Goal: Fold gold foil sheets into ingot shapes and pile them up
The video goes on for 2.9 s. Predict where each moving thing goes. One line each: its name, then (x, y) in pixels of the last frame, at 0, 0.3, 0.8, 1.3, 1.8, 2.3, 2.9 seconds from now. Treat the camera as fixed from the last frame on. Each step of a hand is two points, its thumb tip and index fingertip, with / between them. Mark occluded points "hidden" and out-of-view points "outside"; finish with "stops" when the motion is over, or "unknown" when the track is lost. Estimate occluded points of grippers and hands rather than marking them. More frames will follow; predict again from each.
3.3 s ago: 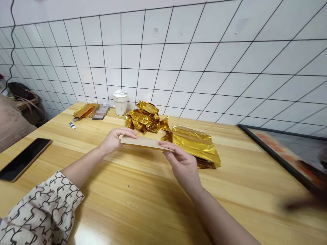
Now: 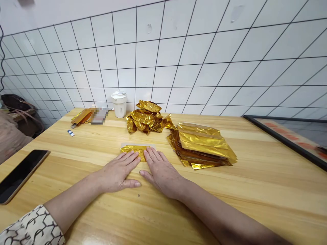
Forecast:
left hand: (140, 186)/(142, 160) (130, 160)/(132, 158) (126, 157)/(128, 147) (125, 157)/(128, 144) (121, 154)/(125, 156) (121, 158)/(128, 158) (139, 177)/(145, 162)
right hand: (138, 169)/(141, 151) (150, 154)/(147, 151) (153, 156)/(150, 145) (154, 155)/(150, 144) (155, 156)/(151, 157) (149, 163)/(144, 165) (143, 172)/(133, 160)

